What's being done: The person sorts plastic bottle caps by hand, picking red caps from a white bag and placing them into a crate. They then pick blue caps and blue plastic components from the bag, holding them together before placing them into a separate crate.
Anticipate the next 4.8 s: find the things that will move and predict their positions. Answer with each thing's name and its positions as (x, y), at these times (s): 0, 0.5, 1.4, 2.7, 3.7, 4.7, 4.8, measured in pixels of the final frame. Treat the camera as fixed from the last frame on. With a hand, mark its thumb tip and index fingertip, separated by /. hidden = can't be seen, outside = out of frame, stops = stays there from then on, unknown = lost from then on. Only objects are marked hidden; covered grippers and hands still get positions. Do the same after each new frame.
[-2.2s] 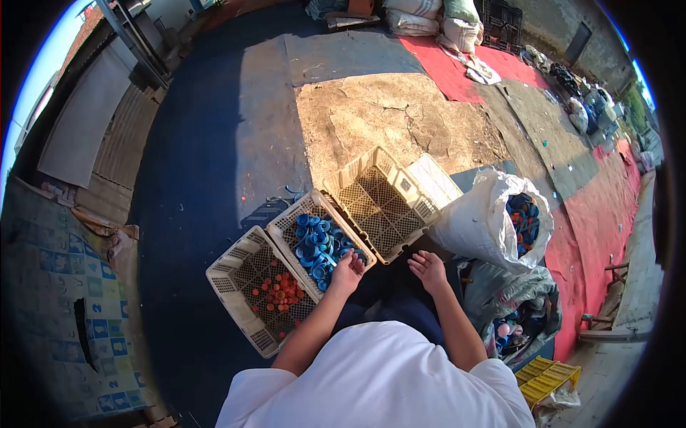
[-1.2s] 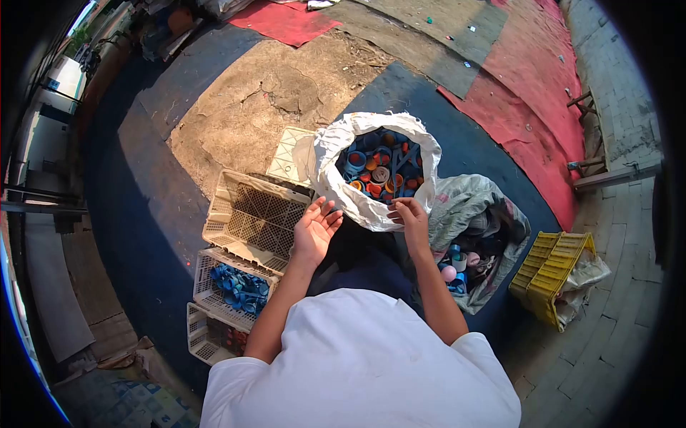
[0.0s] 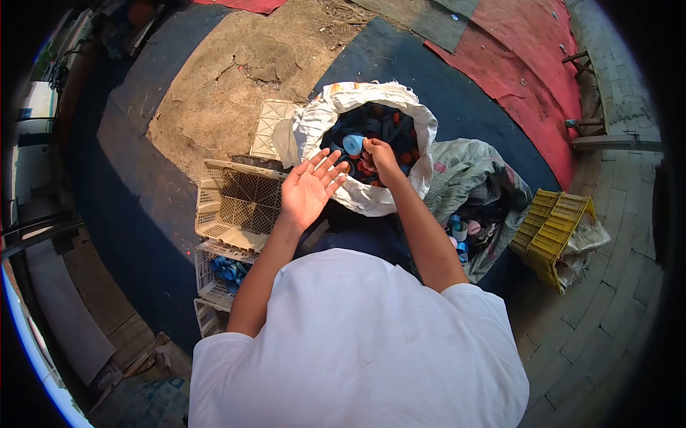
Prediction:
light blue plastic cap: (353, 143) (372, 143) (366, 145) (367, 144) (334, 167) (323, 171) (323, 170)
left hand: (306, 161)/(329, 151) (315, 157)/(337, 149) (364, 159)/(362, 157) (364, 137)/(369, 133) (328, 144)/(336, 144) (316, 149)/(331, 146) (316, 148)/(331, 145)
right hand: (364, 139)/(363, 148) (381, 148)/(383, 157) (371, 142)/(368, 147) (368, 147)/(369, 139) (353, 161)/(362, 137) (354, 141)/(372, 130) (358, 139)/(377, 127)

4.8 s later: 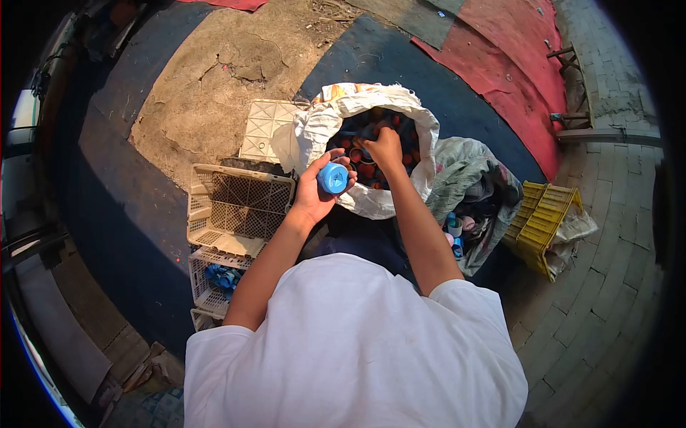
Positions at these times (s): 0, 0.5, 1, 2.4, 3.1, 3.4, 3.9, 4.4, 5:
light blue plastic cap: (333, 178) (333, 167) (321, 177) (316, 173) (320, 171) (322, 170) (325, 169) (320, 169) (318, 172)
blue plastic cap: hidden (346, 165) (337, 163) (328, 156) (335, 157) (338, 157) (342, 157) (339, 156) (336, 157)
blue plastic cap: hidden hidden hidden (379, 144) (327, 159) (324, 169) (341, 172) stops
left hand: (326, 155)/(340, 152) (303, 143)/(341, 140) (309, 150)/(328, 143) (306, 147)/(323, 131) (306, 138)/(340, 135) (306, 144)/(335, 137) (314, 145)/(329, 135) (310, 145)/(326, 135) (308, 147)/(326, 135)
right hand: (360, 142)/(379, 130) (335, 189)/(340, 146) (372, 148)/(384, 135) (374, 156)/(385, 133) (325, 178)/(329, 134) (317, 191)/(314, 145) (403, 171)/(405, 167) (403, 178)/(403, 167) (403, 163)/(407, 162)

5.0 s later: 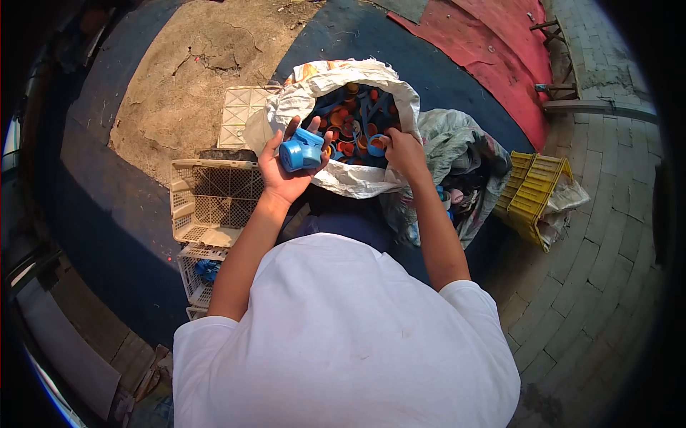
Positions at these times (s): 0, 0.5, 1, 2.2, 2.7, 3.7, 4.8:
light blue plastic cap: (292, 156) (293, 156) (285, 159) (263, 200) (245, 254) (230, 326) hidden
blue plastic cap: (377, 146) (355, 135) (319, 142) (237, 174) (211, 239) (218, 325) hidden
left hand: (279, 131)/(297, 116) (281, 130)/(305, 113) (274, 133)/(304, 111) (237, 195)/(224, 163) (222, 254)/(195, 230) (216, 338)/(209, 326) (222, 317)/(224, 307)
right hand: (384, 138)/(388, 138) (368, 127)/(361, 135) (331, 135)/(329, 125) (256, 145)/(243, 134) (215, 214)/(208, 206) (213, 315)/(212, 308) (225, 302)/(231, 296)

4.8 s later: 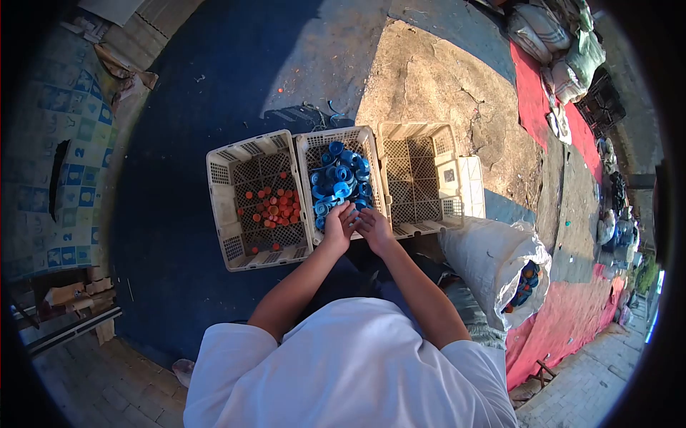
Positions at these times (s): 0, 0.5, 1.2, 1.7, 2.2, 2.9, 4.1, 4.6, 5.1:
left hand: (343, 203)/(349, 202) (352, 215)/(350, 193) (406, 230)/(410, 207) (480, 261)/(488, 233) (515, 266)/(520, 254) (542, 261)/(543, 258) (545, 269)/(543, 269) (546, 272)/(543, 274) (546, 263)/(541, 276)
right hand: (369, 208)/(362, 209) (408, 219)/(408, 207) (467, 264)/(469, 250) (522, 295)/(522, 290) (515, 294)/(515, 293) (521, 277)/(521, 275) (538, 296)/(538, 289) (538, 294)/(550, 289) (519, 298)/(518, 296)

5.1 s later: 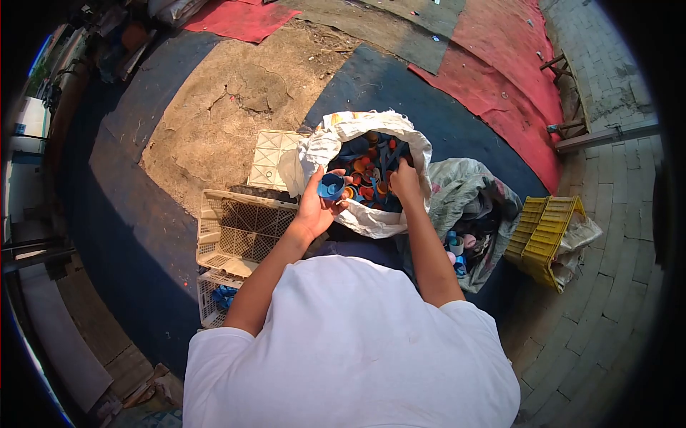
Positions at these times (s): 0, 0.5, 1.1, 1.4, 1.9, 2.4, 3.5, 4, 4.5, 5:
light blue plastic cap: hidden hidden (371, 172) (328, 190) (318, 192) (319, 194) (319, 196) hidden hidden hidden
blue plastic cap: hidden hidden hidden hidden hidden hidden (338, 183) (319, 195) (313, 201) (314, 191)
left hand: (318, 166)/(341, 172) (313, 166)/(334, 168) (326, 169)/(344, 170) (313, 167)/(341, 166) (303, 171)/(326, 163) (305, 173)/(326, 165) (309, 173)/(330, 169) (307, 176)/(325, 169) (300, 184)/(317, 176) (299, 175)/(318, 165)
right hand: (397, 168)/(399, 162) (397, 164)/(400, 164) (387, 173)/(380, 177) (344, 205)/(338, 197) (394, 169)/(401, 167) (392, 169)/(404, 167) (339, 193)/(341, 170) (349, 181)/(346, 172) (358, 154)/(361, 148) (356, 162)/(356, 164)

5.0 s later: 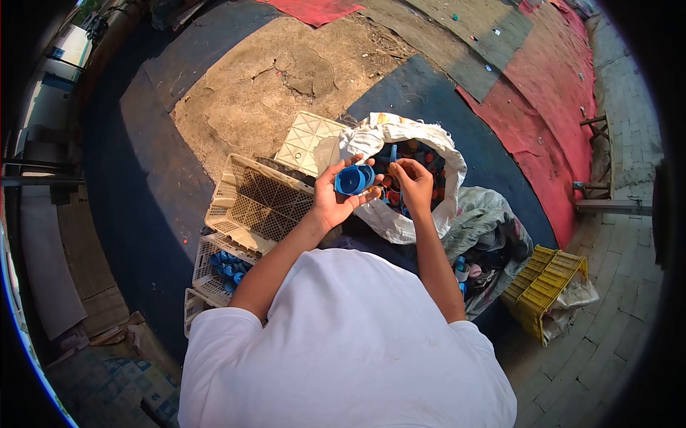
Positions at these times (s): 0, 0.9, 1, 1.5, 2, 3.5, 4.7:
blue plastic cap: (350, 181) (337, 176) (335, 177) (330, 179) (326, 180) (339, 174) hidden
blue plastic cap with tab: (393, 158) (354, 184) (352, 185) (347, 188) (344, 189) (360, 186) hidden
blue plastic ring with long strap: hidden hidden hidden hidden hidden (394, 151) (339, 162)
left hand: (340, 161)/(361, 157) (323, 157)/(345, 150) (322, 159)/(343, 150) (321, 164)/(339, 154) (317, 165)/(335, 156) (331, 158)/(350, 150) (314, 156)/(341, 142)
right hand: (395, 165)/(395, 166) (370, 200)/(372, 187) (385, 180)/(386, 173) (372, 152)/(381, 145) (383, 157)/(388, 159) (390, 168)/(408, 167) (369, 152)/(358, 142)

